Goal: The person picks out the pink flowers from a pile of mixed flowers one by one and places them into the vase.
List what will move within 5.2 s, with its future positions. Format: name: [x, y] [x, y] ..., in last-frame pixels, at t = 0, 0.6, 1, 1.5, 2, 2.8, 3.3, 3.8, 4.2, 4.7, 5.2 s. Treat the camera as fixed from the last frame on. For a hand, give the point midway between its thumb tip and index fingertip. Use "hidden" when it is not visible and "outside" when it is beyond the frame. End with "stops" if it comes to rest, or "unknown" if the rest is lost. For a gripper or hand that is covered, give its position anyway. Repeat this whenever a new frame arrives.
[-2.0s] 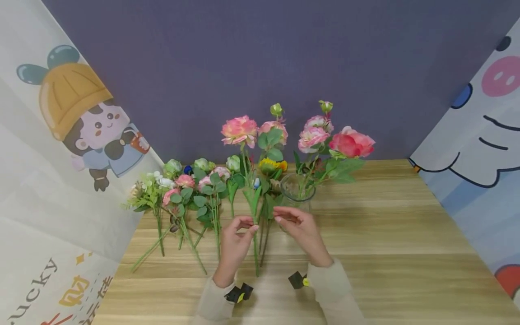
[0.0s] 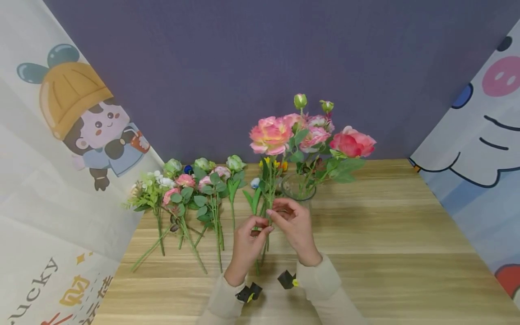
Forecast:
pink and yellow peony stem: [275, 157] [276, 157] [280, 154] [293, 141] [318, 129] [347, 112] [358, 101] [360, 98] [360, 98] [349, 104] [325, 114]
left hand: [273, 228] [274, 228] [272, 230] [272, 232] [256, 228] [239, 226] [231, 225] stops
right hand: [272, 209] [273, 209] [275, 206] [284, 196] [302, 183] [323, 163] [330, 152] [332, 144] [332, 143] [324, 152] [312, 161]

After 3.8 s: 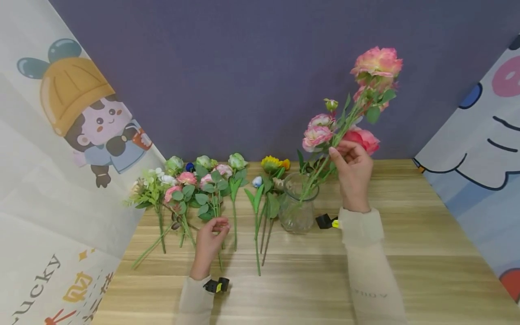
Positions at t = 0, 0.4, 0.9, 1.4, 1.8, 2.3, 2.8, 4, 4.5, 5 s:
pink and yellow peony stem: [366, 97] [367, 97] [355, 103] [330, 113] [321, 120] [311, 123] [294, 127] [290, 138] [286, 142] [281, 149]
left hand: [229, 224] [230, 224] [230, 224] [230, 225] [231, 225] [232, 226] [232, 227] [223, 226] [217, 225] [217, 225]
right hand: [337, 144] [337, 143] [328, 152] [316, 161] [311, 167] [306, 172] [301, 176] [302, 181] stops

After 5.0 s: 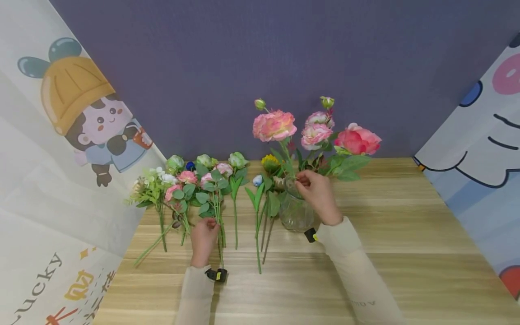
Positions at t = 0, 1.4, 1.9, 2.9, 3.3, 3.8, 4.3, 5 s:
pink and yellow peony stem: [281, 147] [273, 156] stops
pale pink peony stem: [217, 190] [217, 190] [217, 190] [216, 189] [211, 186] [212, 179] [213, 173] [219, 168]
left hand: [218, 224] [221, 228] [221, 228] [220, 226] [217, 223] [220, 219] [222, 217] [231, 216]
right hand: [298, 180] [297, 186] [296, 187] [328, 190] [329, 202] [323, 211] [311, 219] [304, 221]

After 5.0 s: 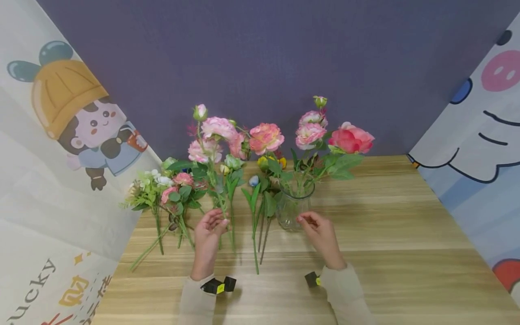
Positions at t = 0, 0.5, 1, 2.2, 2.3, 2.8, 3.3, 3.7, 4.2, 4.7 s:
pale pink peony stem: [214, 169] [230, 168] [255, 169] [300, 176] [301, 177] [303, 176] [306, 175] [307, 173] [321, 167] [343, 159]
left hand: [227, 217] [236, 219] [249, 220] [276, 229] [276, 229] [280, 230] [280, 229] [277, 230] [262, 226] [247, 222]
right hand: [300, 221] [294, 222] [280, 226] [279, 218] [280, 218] [280, 217] [281, 218] [286, 215] [297, 208] [311, 198]

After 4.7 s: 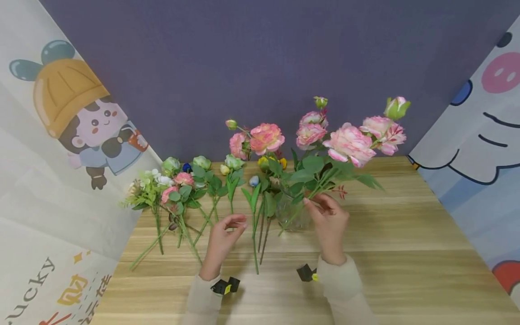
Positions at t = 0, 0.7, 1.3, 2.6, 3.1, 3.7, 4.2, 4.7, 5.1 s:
pale pink peony stem: [343, 160] [376, 155] [396, 149] [371, 150] [352, 155] [341, 158] [343, 161] [344, 165] [346, 165]
left hand: [247, 222] [226, 219] [217, 220] [213, 219] [204, 219] [193, 223] [188, 225] [187, 228] [184, 230]
right hand: [311, 199] [333, 183] [353, 171] [334, 175] [323, 182] [316, 187] stops

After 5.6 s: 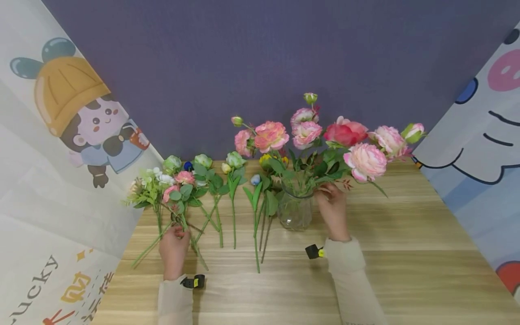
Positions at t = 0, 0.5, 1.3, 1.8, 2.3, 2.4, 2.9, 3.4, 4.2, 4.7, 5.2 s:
pale pink peony stem: [353, 165] [352, 166] [351, 170] [342, 173] [329, 172] stops
coral pink peony stem: [180, 199] [180, 199] [180, 199] [181, 197] [181, 194] [181, 193] [181, 191] [182, 185] [182, 180] [187, 176] [194, 170]
left hand: [185, 232] [186, 235] [191, 236] [191, 235] [191, 230] [190, 229] [188, 226] [185, 224] [189, 223] [195, 220] [200, 217]
right hand: [319, 190] [322, 186] [321, 190] [321, 191] [320, 191] [320, 191] [323, 195] [322, 202] [324, 206] [322, 207] [316, 208]

